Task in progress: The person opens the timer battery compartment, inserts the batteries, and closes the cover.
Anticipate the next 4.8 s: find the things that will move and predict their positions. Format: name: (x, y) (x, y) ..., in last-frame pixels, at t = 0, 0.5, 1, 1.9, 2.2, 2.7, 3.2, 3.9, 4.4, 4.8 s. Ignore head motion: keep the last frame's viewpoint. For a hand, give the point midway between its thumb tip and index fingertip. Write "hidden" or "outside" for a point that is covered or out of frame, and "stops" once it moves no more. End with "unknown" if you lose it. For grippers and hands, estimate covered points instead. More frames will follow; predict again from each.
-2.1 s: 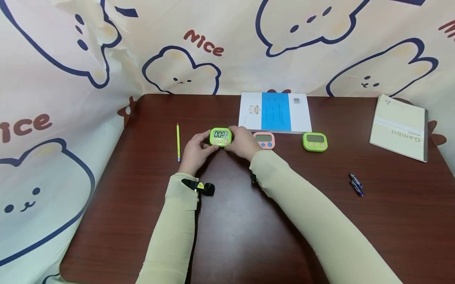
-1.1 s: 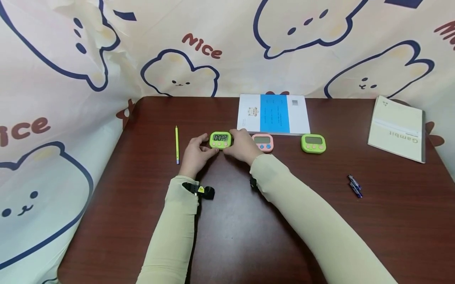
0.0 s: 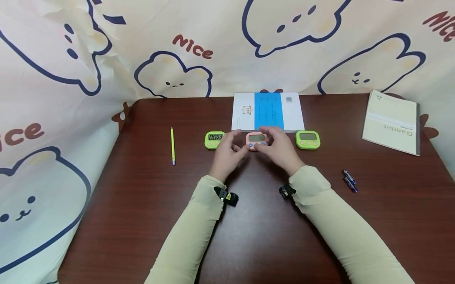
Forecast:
pink digital timer: (257, 141) (256, 142) (256, 142) (268, 150) (270, 148) (273, 150) (269, 154) (262, 161) (261, 157) (264, 152)
left hand: (240, 138) (247, 141) (247, 142) (254, 153) (254, 152) (256, 150) (255, 157) (261, 162) (255, 157) (252, 152)
right hand: (252, 136) (258, 142) (259, 142) (275, 152) (276, 151) (272, 149) (268, 153) (258, 159) (260, 158) (267, 154)

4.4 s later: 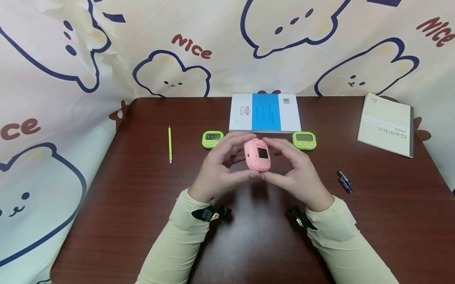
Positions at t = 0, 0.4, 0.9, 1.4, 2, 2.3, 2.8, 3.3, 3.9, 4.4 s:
pink digital timer: (257, 155) (261, 151) (262, 149) (263, 147) (261, 145) (264, 148) (263, 162) (264, 153) (265, 149) (258, 152)
pink battery cover: hidden (261, 162) (264, 159) (266, 156) (269, 152) (275, 148) (271, 154) (267, 141) (266, 138) (258, 141)
left hand: (252, 155) (249, 151) (246, 149) (243, 146) (240, 145) (245, 147) (256, 160) (250, 153) (249, 148) (247, 141)
right hand: (257, 157) (264, 153) (267, 150) (270, 148) (272, 146) (267, 150) (257, 161) (270, 154) (269, 151) (263, 152)

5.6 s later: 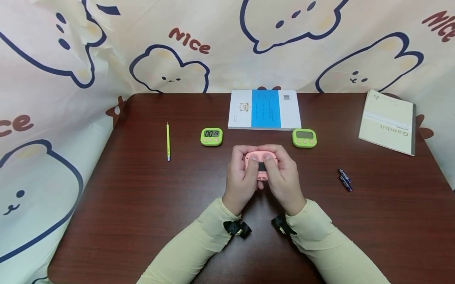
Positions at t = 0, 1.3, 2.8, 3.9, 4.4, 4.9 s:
pink digital timer: (262, 166) (261, 168) (263, 167) (263, 154) (258, 152) (256, 150)
pink battery cover: (262, 154) (261, 156) (262, 154) (292, 129) (281, 148) (280, 155)
right hand: (257, 151) (260, 153) (258, 153) (293, 129) (275, 147) (278, 156)

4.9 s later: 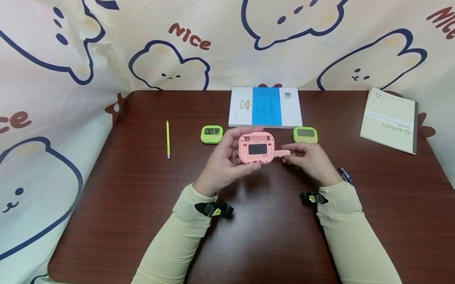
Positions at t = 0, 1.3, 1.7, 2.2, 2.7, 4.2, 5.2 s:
pink digital timer: (257, 148) (255, 147) (256, 148) (258, 149) (257, 149) (267, 157) (271, 161)
pink battery cover: (282, 153) (287, 162) stops
blue and black AAA battery: (346, 174) hidden hidden (347, 174) (352, 169) (275, 152) (271, 156)
left hand: (252, 148) (251, 147) (252, 148) (254, 149) (252, 148) (263, 157) (268, 161)
right hand: (279, 154) (291, 155) (313, 156) (340, 168) (347, 170) (278, 150) (282, 149)

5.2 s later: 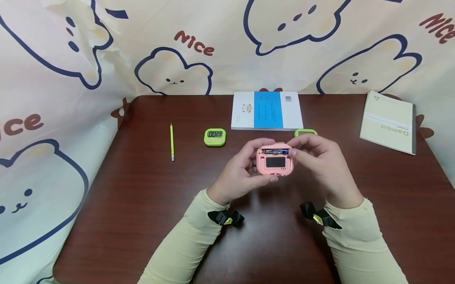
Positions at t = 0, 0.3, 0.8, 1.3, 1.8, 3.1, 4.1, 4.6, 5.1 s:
pink battery cover: (289, 160) (289, 160) (289, 160) (289, 160) (291, 164) (294, 143) (276, 155) (271, 150) (273, 150)
right hand: (284, 148) (282, 146) (283, 146) (287, 149) (285, 162) (299, 138) (280, 153) (271, 161) (272, 163)

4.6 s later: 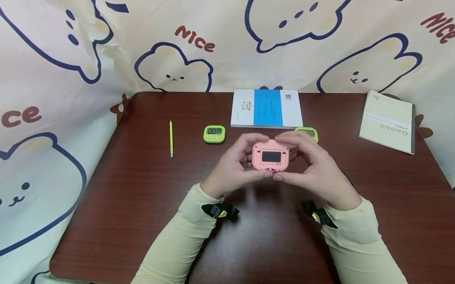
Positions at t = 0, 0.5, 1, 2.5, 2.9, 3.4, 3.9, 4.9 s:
pink digital timer: (271, 156) (271, 157) (271, 155) (272, 147) (270, 147) (270, 139) (266, 138) (257, 137)
left hand: (266, 157) (266, 158) (265, 157) (255, 145) (252, 141) (257, 142) (254, 141) (245, 140)
right hand: (270, 158) (271, 160) (269, 157) (277, 149) (274, 149) (274, 142) (269, 142) (261, 140)

